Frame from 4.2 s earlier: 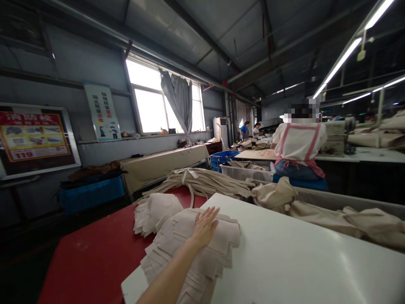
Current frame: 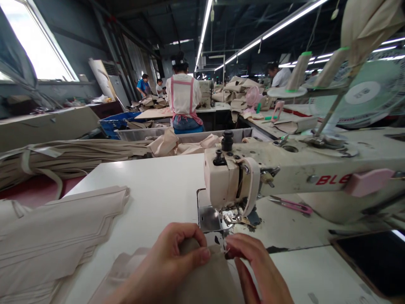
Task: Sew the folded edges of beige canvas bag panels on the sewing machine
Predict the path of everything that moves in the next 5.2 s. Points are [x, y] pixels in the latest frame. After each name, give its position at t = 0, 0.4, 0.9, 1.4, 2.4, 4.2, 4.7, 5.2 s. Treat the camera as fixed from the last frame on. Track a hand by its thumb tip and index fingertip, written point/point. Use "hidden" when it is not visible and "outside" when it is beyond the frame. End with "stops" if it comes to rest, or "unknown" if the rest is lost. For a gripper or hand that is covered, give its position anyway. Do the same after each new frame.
beige canvas bag panel: [180, 279] [181, 249] [181, 239] [176, 240] [174, 254] [173, 226] [168, 245] [198, 250]
left hand: [212, 252]/[203, 260] [216, 225]/[218, 226] unknown

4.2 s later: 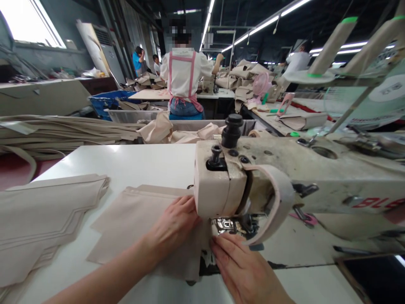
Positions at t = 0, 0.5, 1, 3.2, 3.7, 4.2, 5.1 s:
beige canvas bag panel: [152, 232] [146, 252] [180, 266] [175, 217] [178, 196] [161, 259] [156, 243]
right hand: [224, 258]/[209, 248] [237, 273]/[222, 247] [214, 259]/[209, 258] unknown

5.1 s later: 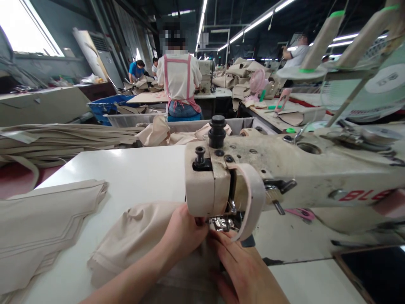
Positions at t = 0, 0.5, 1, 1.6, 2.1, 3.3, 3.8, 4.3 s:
beige canvas bag panel: [155, 245] [151, 235] [153, 228] [154, 225] [153, 222] [153, 223] [153, 216] [153, 215]
left hand: [203, 223]/[206, 231] [200, 204]/[206, 211] [207, 249]/[213, 252] [211, 237]/[215, 244] unknown
right hand: [225, 271]/[207, 241] [221, 258]/[208, 248] [233, 269]/[212, 257] [231, 262]/[210, 253] [236, 259]/[213, 245] [238, 250]/[213, 231] [238, 249]/[215, 230] [239, 246]/[218, 232]

